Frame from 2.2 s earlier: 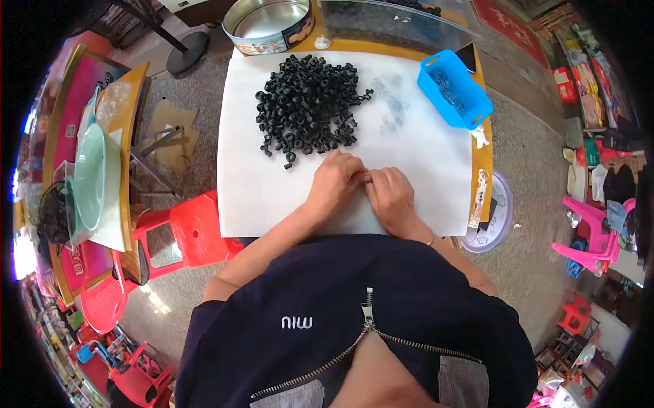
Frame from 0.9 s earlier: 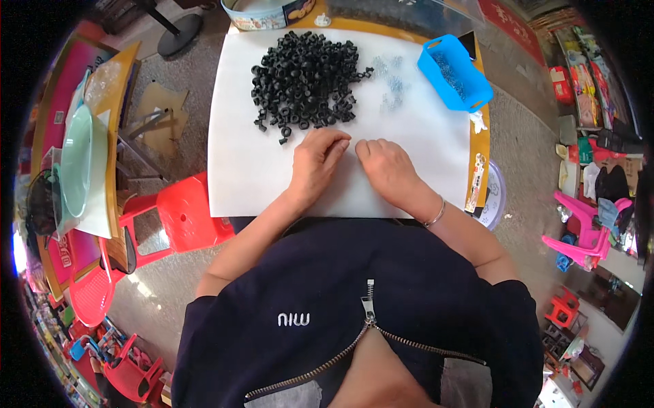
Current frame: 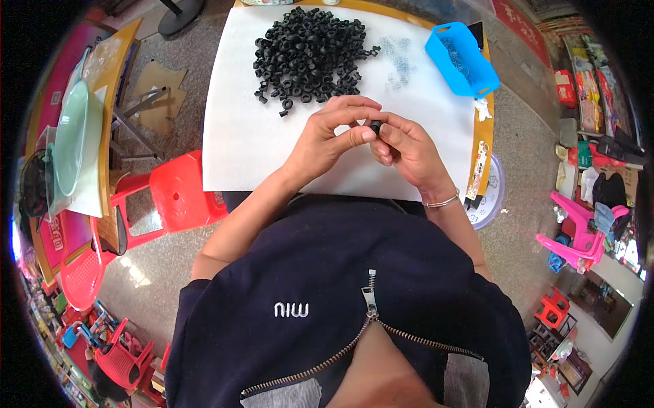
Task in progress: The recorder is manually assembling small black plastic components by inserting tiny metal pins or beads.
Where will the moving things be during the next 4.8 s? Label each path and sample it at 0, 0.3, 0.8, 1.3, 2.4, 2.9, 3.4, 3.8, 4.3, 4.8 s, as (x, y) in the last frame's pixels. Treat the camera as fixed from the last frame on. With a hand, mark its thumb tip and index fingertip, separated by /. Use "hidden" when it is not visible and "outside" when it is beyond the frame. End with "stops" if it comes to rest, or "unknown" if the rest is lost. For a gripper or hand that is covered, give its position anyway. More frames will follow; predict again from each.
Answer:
black plastic cap: (375, 126) (372, 128) (363, 125) (352, 121) hidden hidden hidden hidden hidden hidden
black plastic cap: hidden hidden hidden hidden hidden (349, 63) (340, 102) (329, 99) stops
left hand: (372, 136)/(380, 116) (375, 140)/(380, 117) (379, 145)/(385, 140) (340, 111)/(365, 122) (329, 91)/(351, 100) (327, 92)/(345, 95) (328, 98)/(342, 95) (319, 97)/(334, 92) (324, 96)/(337, 93) (326, 98)/(339, 94)
right hand: (383, 125)/(364, 127) (382, 124)/(363, 129) (386, 122)/(348, 122) (370, 122)/(355, 107) (348, 47)/(345, 37) (350, 73)/(351, 61) (347, 107)/(344, 94) (407, 105)/(408, 101) (399, 92)/(400, 86) (401, 89)/(401, 85)

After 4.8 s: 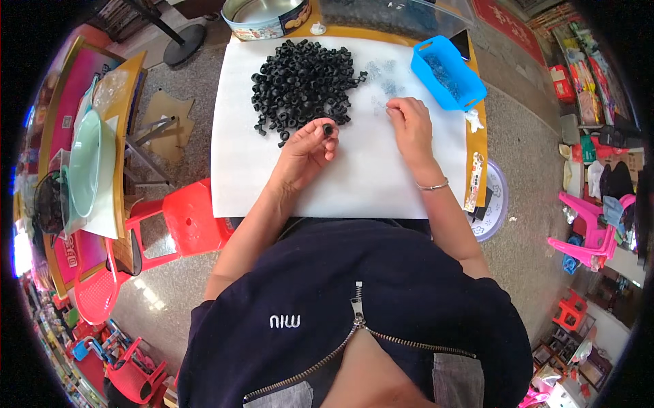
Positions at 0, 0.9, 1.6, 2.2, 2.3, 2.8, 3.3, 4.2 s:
black plastic cap: (327, 130) (368, 125) (353, 129) hidden hidden hidden hidden (363, 132)
tiny metal spring: hidden hidden hidden (378, 122) (378, 123) (378, 121) (375, 125) (369, 132)
left hand: (319, 128)/(332, 123) (365, 125)/(371, 125) (347, 128)/(355, 121) (375, 124)/(375, 123) (373, 122)/(372, 125) (376, 121)/(374, 123) (372, 116)/(373, 122) (355, 129)/(368, 124)
right hand: (391, 111)/(391, 108) (407, 117)/(407, 113) (400, 117)/(396, 113) (387, 125)/(381, 123) (386, 126)/(381, 122) (384, 124)/(382, 130) (394, 128)/(396, 119) (378, 136)/(376, 131)

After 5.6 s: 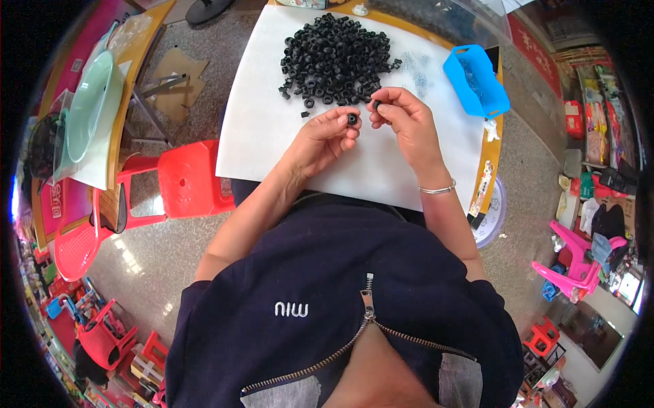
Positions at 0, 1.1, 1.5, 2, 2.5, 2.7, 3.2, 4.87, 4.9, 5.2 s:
left hand: (343, 116)/(357, 112) (355, 112)/(365, 107) (354, 114)/(363, 111) (359, 125)/(365, 122) (359, 130)/(367, 134) (368, 129)/(375, 138) (373, 137)/(382, 145) (348, 104)/(365, 109) stops
right hand: (382, 105)/(375, 101) (379, 118)/(375, 108) (377, 127)/(371, 113) (368, 133)/(364, 123) (366, 141)/(366, 126) (373, 120)/(362, 118) (373, 116)/(360, 121) (417, 31)/(418, 25) (403, 49)/(403, 44) (364, 84)/(364, 77)

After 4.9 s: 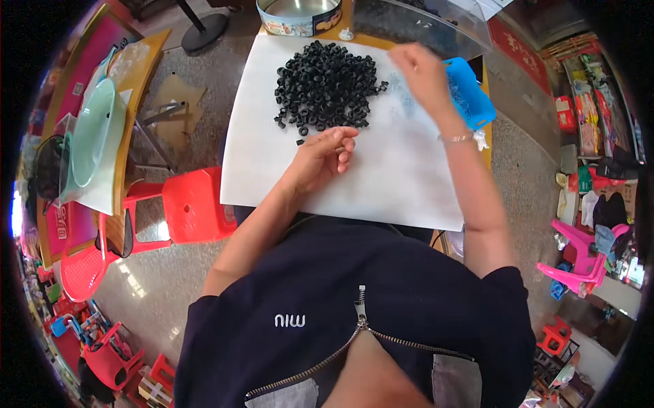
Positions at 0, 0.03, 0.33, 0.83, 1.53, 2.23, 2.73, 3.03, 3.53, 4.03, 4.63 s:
black plastic cap: hidden hidden hidden (342, 103) (346, 132) (351, 136) (345, 144) (345, 142) (350, 142) (356, 146) (315, 184)
left hand: (339, 129)/(356, 133) (341, 130)/(358, 134) (341, 132)/(357, 133) (338, 131)/(352, 130) (337, 130)/(348, 130) (341, 132)/(351, 131) (339, 140)/(347, 135) (338, 140)/(346, 135) (343, 139)/(351, 133) (349, 145)/(357, 139) (309, 181)/(319, 176)
right hand: (400, 51)/(401, 45) (389, 71)/(388, 66) (354, 109)/(354, 101) (345, 106)/(345, 98) (354, 138)/(348, 122) (358, 140)/(353, 132) (421, 144)/(423, 138) (407, 138)/(410, 131) (359, 142)/(360, 136) (366, 143)/(365, 138) (308, 144)/(301, 138)

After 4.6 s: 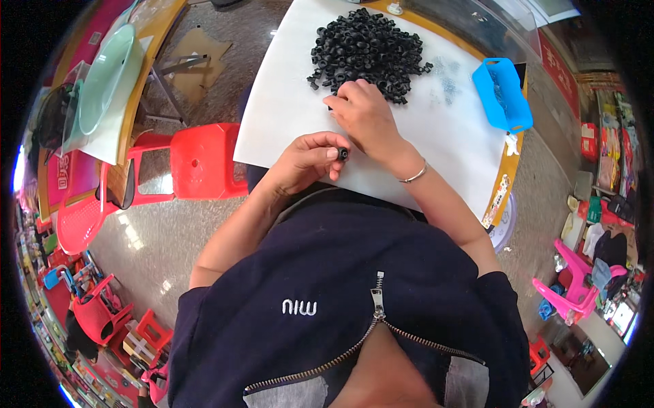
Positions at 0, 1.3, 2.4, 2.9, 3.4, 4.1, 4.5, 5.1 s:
black plastic cap: (342, 154) (369, 119) (371, 121) hidden hidden (418, 106) hidden hidden
small black plastic plug: (330, 107) (382, 119) (376, 122) hidden hidden hidden hidden hidden
left hand: (336, 150)/(346, 147) (363, 116)/(370, 109) (364, 116)/(372, 112) (378, 127)/(383, 124) (399, 127)/(408, 130) (391, 100)/(409, 116) (381, 100)/(401, 108) (385, 103)/(400, 110)
right hand: (340, 111)/(333, 104) (387, 124)/(386, 114) (387, 123)/(383, 115) (387, 134)/(385, 125) (402, 113)/(388, 111) (418, 105)/(418, 94) (485, 16)/(489, 8) (377, 52)/(378, 44)

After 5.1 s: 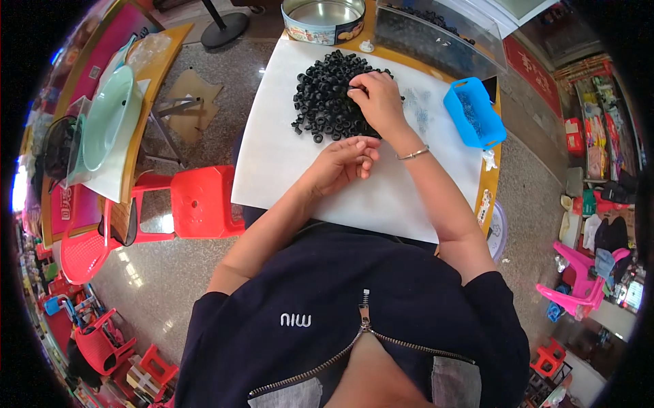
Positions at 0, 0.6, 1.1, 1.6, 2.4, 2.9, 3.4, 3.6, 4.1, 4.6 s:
left hand: (363, 140)/(378, 144) (354, 138)/(366, 142) (365, 147)/(373, 139) (365, 150)/(370, 142) (356, 145)/(365, 138) (358, 144)/(367, 139) (362, 152)/(360, 143) (366, 147)/(364, 137) (413, 146)/(412, 138) (413, 143)/(411, 137)
right hand: (353, 91)/(353, 84) (371, 147)/(368, 135) (377, 155)/(376, 140) (374, 158)/(376, 153) (424, 134)/(427, 129) (426, 148)/(426, 144) (425, 149)/(425, 143) (423, 150)/(423, 142) (424, 147)/(423, 142) (420, 150)/(422, 148)

